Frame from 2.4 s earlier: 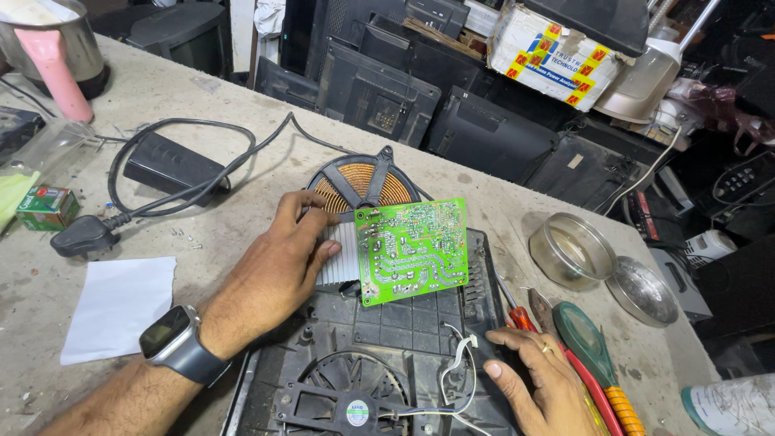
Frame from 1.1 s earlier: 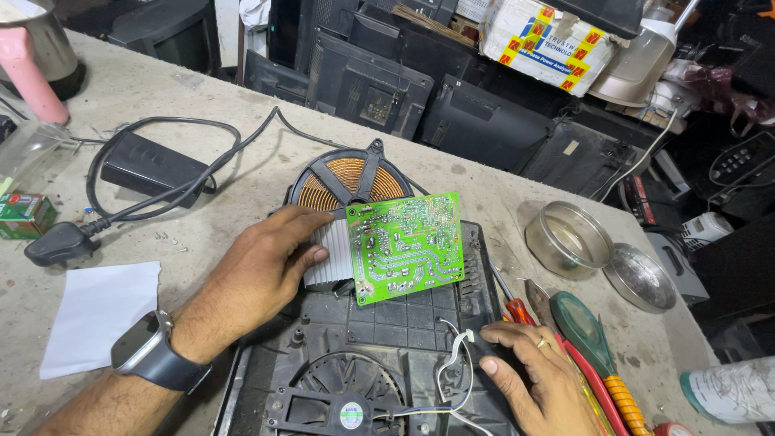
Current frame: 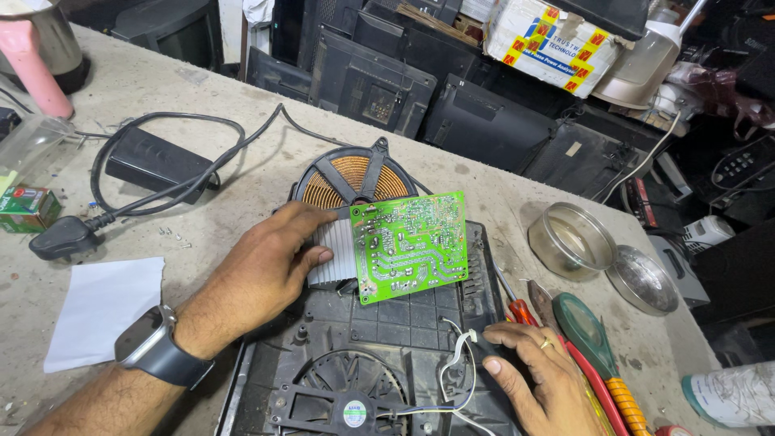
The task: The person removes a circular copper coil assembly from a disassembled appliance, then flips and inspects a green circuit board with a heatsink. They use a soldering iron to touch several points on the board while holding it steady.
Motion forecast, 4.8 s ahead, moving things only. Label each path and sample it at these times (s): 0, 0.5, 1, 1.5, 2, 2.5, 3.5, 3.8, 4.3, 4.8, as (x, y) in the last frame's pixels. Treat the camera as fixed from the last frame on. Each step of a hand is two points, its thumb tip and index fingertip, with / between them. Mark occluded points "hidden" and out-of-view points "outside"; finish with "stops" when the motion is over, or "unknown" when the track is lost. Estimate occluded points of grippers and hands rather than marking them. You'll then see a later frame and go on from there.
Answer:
green circuit board with heatsink: (394, 248) (394, 250) (396, 252) (416, 275) (419, 271) (398, 255) stops
circular copper coil assembly: (360, 201) (360, 201) (360, 201) (373, 218) (374, 221) (364, 213) stops
left hand: (333, 254)/(338, 216) (333, 257)/(339, 223) (333, 263)/(339, 229) (349, 302)/(361, 261) (350, 292)/(358, 254) (327, 253)/(336, 232) stops
right hand: (493, 364)/(493, 338) (493, 364)/(493, 337) (494, 365)/(493, 339) (508, 357)/(524, 321) (493, 358)/(516, 312) (493, 358)/(505, 316) (494, 355)/(498, 321) stops

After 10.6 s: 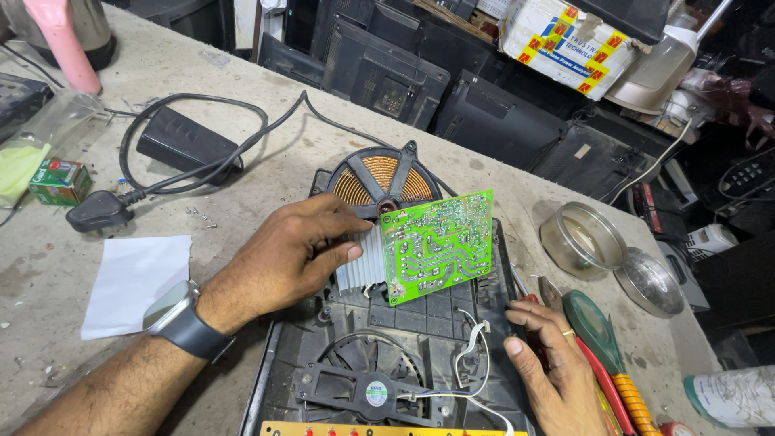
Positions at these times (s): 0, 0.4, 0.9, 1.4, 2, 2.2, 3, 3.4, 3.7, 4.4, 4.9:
green circuit board with heatsink: (423, 248) (424, 251) (423, 250) (423, 250) (421, 249) (422, 250) (428, 252) (452, 277) (478, 292) (481, 321) (480, 322)
circular copper coil assembly: (387, 205) (387, 205) (387, 205) (387, 205) (387, 205) (387, 205) (387, 205) (396, 220) (407, 229) (411, 257) (424, 274)
left hand: (359, 252)/(366, 230) (360, 255)/(367, 232) (360, 254)/(368, 231) (360, 254)/(367, 231) (359, 254)/(365, 231) (360, 254)/(367, 230) (366, 260)/(370, 231) (396, 321)/(409, 287) (401, 354)/(429, 320) (410, 408)/(424, 389) (407, 405)/(433, 380)

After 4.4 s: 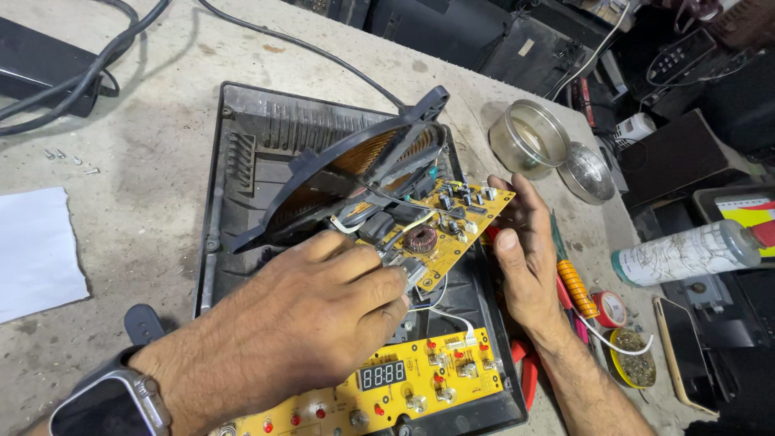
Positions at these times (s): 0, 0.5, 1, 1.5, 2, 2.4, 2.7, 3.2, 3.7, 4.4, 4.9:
green circuit board with heatsink: (436, 236) (435, 237) (440, 215) (401, 185) (388, 181) (386, 180) (385, 173) (382, 166) (377, 155) (375, 144) (371, 142)
circular copper coil assembly: (351, 177) (369, 194) (354, 165) (351, 116) (351, 107) (348, 107) (345, 109) (345, 108) (350, 101) (342, 97) (342, 97)
left hand: (370, 337)/(382, 315) (366, 335)/(391, 305) (343, 305)/(383, 255) (273, 190)/(310, 171) (291, 198)/(310, 132) (280, 187)/(310, 136) (268, 178)/(308, 128) (275, 175)/(282, 92) (267, 160)/(296, 93) (264, 140)/(304, 72) (258, 141)/(258, 80)
right hand: (505, 238)/(517, 175) (502, 228)/(505, 181) (504, 222)/(510, 162) (471, 231)/(496, 163) (454, 241)/(491, 158) (451, 243)/(492, 157) (444, 241)/(489, 153) (436, 244)/(476, 161) (433, 248)/(469, 165) (436, 244)/(465, 171) (438, 247)/(463, 171)

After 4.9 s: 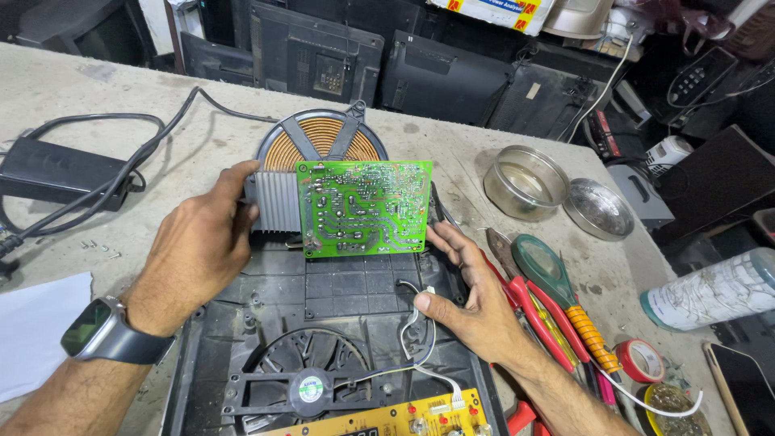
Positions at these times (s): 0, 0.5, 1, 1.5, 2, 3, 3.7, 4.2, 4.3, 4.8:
left hand: (245, 217)/(245, 167) (249, 213)/(258, 163) stops

